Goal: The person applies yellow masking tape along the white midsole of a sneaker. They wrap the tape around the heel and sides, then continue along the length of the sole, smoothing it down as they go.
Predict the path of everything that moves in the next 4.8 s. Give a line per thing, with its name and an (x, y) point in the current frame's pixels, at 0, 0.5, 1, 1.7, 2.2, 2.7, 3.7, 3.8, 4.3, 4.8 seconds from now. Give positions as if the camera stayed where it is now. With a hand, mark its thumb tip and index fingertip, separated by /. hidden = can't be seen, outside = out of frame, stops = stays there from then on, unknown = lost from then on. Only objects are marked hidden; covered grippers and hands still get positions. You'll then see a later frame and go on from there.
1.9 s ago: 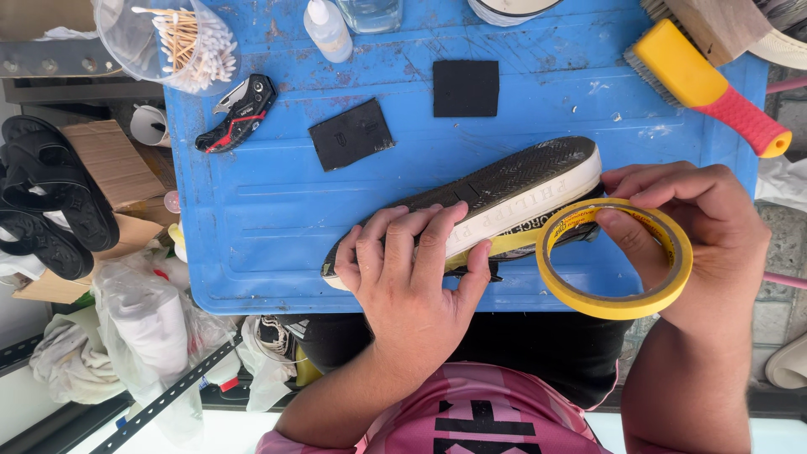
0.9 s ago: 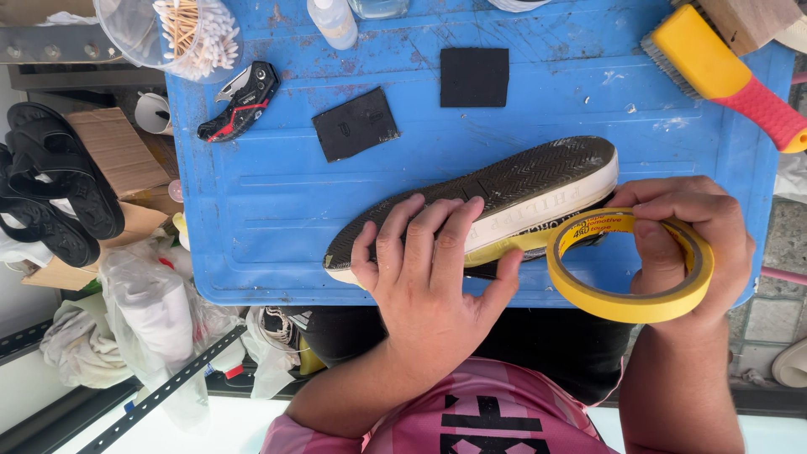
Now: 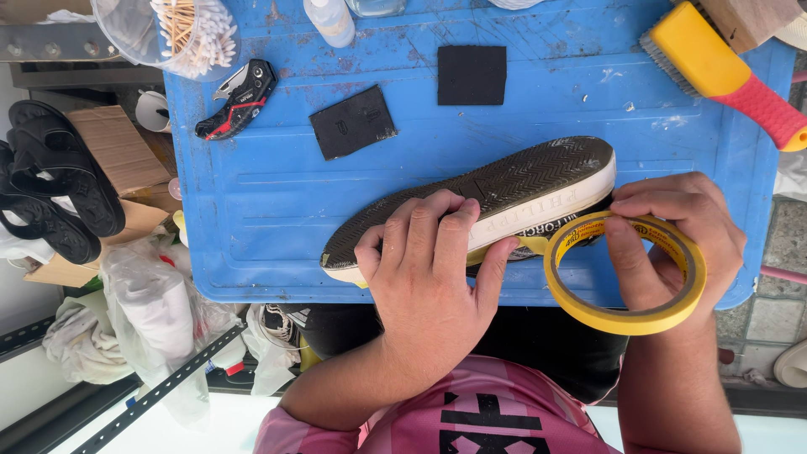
yellow masking tape roll: (624, 272) (633, 260) (622, 266) (640, 257) (644, 264) (653, 258) (662, 241) (664, 238) (664, 246) (676, 232)
left hand: (507, 239)/(468, 205) (492, 244)/(468, 207) (515, 229)/(468, 201) (534, 242)/(470, 201) (539, 236)/(486, 201) (526, 232)/(486, 202) (527, 218)/(486, 198) (528, 216)/(486, 198) (538, 214)/(489, 198) (541, 210)/(491, 193)
right hand: (611, 211)/(631, 214) (636, 205)/(653, 199) (618, 204)/(635, 205) (657, 193)/(669, 203) (663, 204)/(678, 212) (671, 200)/(685, 213) (688, 195)/(721, 202) (689, 195)/(722, 198) (670, 188)/(685, 178) (683, 183)/(712, 186)

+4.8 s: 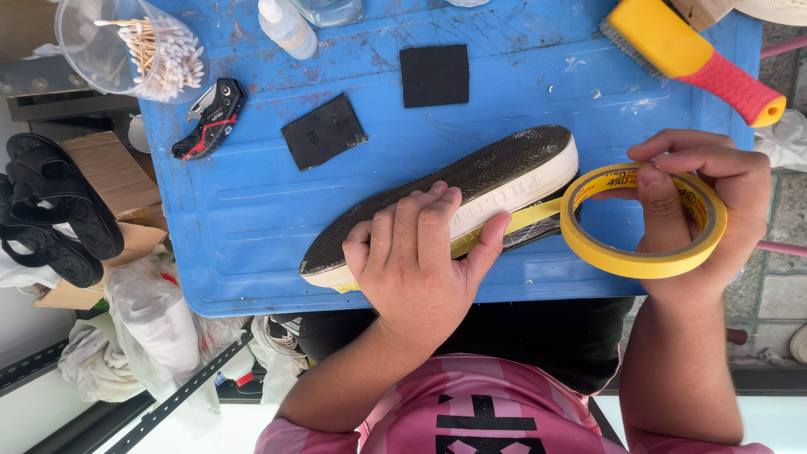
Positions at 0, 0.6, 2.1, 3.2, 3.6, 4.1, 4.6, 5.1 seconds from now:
black sneaker with white midsole: (454, 207) (455, 209) (455, 208) (476, 208) (448, 215) (431, 218) (438, 208) (444, 211)
yellow masking tape roll: (643, 221) (650, 223) (658, 194) (657, 178) (657, 162) (661, 156) (655, 159) (654, 161)
left hand: (503, 209)/(450, 196) (513, 225)/(463, 180) (541, 191)/(474, 187) (438, 226)/(460, 173) (333, 269)/(344, 229) (308, 255)/(301, 231) (420, 267)/(424, 223) (426, 250)/(389, 254)
right hand: (646, 171)/(676, 171) (655, 174)/(698, 171) (670, 162)/(704, 159) (659, 157)/(713, 139) (656, 158)/(708, 126) (644, 167)/(676, 140) (638, 166)/(702, 122) (637, 164)/(700, 123)

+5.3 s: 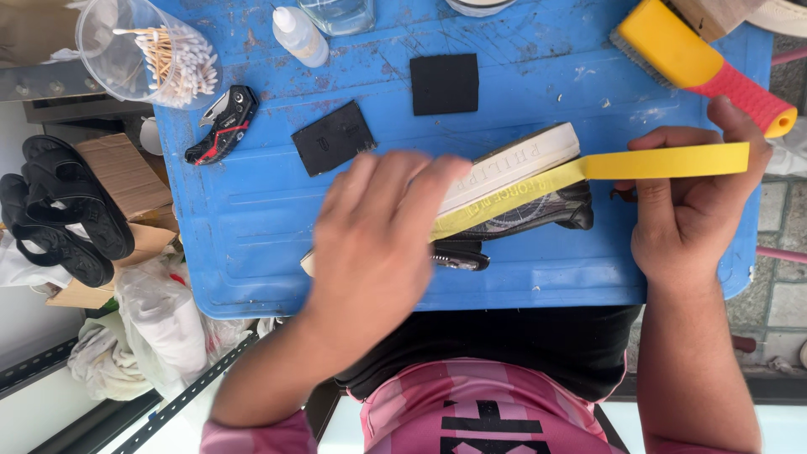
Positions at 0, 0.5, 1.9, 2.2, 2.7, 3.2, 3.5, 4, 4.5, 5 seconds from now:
black sneaker with white midsole: (456, 209) (475, 207) (480, 209) (479, 209) (486, 207) (486, 209) (482, 210) (489, 215) (470, 237) (444, 242)
yellow masking tape roll: (666, 161) (668, 195) (689, 215) (683, 203) (667, 197) (662, 190) (663, 183) (660, 177) (649, 169) (660, 169)
left hand: (430, 209)/(447, 168) (552, 204)/(552, 143) (578, 223)/(544, 177) (577, 217)/(545, 174) (570, 210)/(552, 175) (579, 189)/(553, 161) (562, 193)/(558, 147) (545, 198)/(537, 160) (509, 207)/(503, 167) (340, 300)/(334, 238)
right hand: (650, 164)/(715, 124) (638, 177)/(682, 142) (694, 161)/(700, 158) (689, 151)/(698, 152) (675, 155)/(677, 158) (675, 149)/(679, 157) (677, 148)/(680, 157) (667, 152)/(680, 151) (662, 167)/(675, 152) (660, 164)/(679, 162)

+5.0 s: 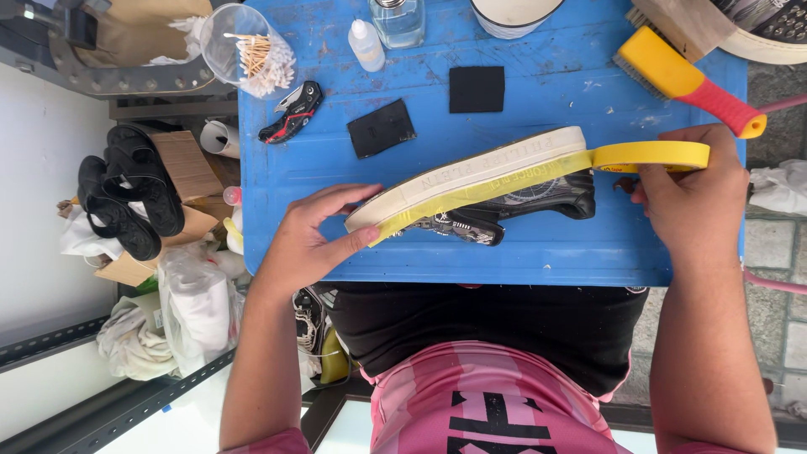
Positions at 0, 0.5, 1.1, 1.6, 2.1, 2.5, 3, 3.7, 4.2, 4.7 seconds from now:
black sneaker with white midsole: (469, 189) (493, 194) (525, 238) (528, 337) (525, 316) stops
yellow masking tape roll: (649, 158) (650, 157) (669, 221) (632, 330) (590, 300) (591, 291) (607, 285) (600, 278) (578, 246) (569, 244)
left hand: (382, 228)/(381, 182) (598, 178)/(581, 133) (567, 296)/(586, 175) (543, 402)/(511, 283) (533, 367)/(504, 273) (538, 366)/(509, 270) (543, 363)/(508, 270) (542, 362)/(509, 267) (540, 361)/(510, 268) (534, 344)/(504, 276)
right hand: (649, 153)/(665, 152) (657, 152)/(671, 145) (673, 171)/(699, 144) (630, 269)/(602, 246) (569, 261)/(562, 242) (572, 249)/(564, 228) (581, 237)/(582, 225) (571, 230)/(576, 211) (555, 210)/(554, 191) (548, 208)/(551, 189)

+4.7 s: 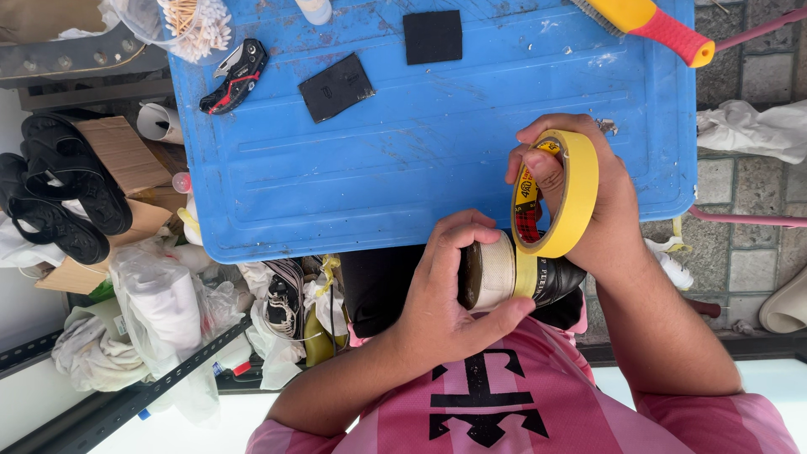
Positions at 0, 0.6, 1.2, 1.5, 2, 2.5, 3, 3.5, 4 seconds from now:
yellow masking tape roll: (555, 194) (568, 204) (612, 225) (574, 191) (549, 178) (548, 174) (543, 175) (558, 175) (585, 192)
left hand: (526, 305)/(489, 236) (493, 285)/(470, 229) (496, 290)/(477, 229) (501, 295)/(477, 228) (501, 297)/(484, 227) (502, 310)/(519, 281) (499, 291)/(517, 262) (522, 311)/(502, 272) (535, 293)/(498, 241)
right hand: (530, 156)/(530, 136) (545, 154)/(555, 138) (592, 159)/(614, 139) (556, 142)/(568, 127) (532, 136)/(536, 121) (538, 134)/(539, 120) (537, 141)/(536, 126) (542, 136)/(549, 124) (567, 140)/(585, 125)

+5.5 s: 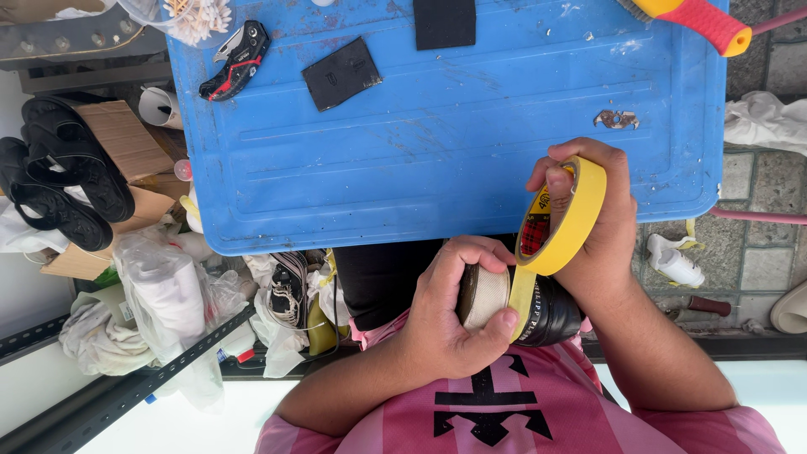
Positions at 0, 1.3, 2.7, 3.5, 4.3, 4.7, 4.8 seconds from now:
black sneaker with white midsole: (520, 305) (516, 304) (512, 300) (509, 303) (509, 307) (497, 305) (491, 307)
yellow masking tape roll: (561, 216) (547, 216) (533, 214) (535, 211) (517, 217) (514, 215) (509, 217)
left hand: (512, 310)/(490, 265) (503, 327)/(507, 279) (492, 329)/(482, 261) (490, 333)/(486, 262) (481, 340)/(499, 299) (476, 333)/(474, 292) (492, 349)/(470, 298)
right hand: (550, 170)/(561, 159) (543, 176)/(549, 159) (532, 179)/(534, 159) (528, 171)/(533, 153) (514, 190)/(512, 164) (512, 184)/(512, 158) (504, 187)/(503, 160)

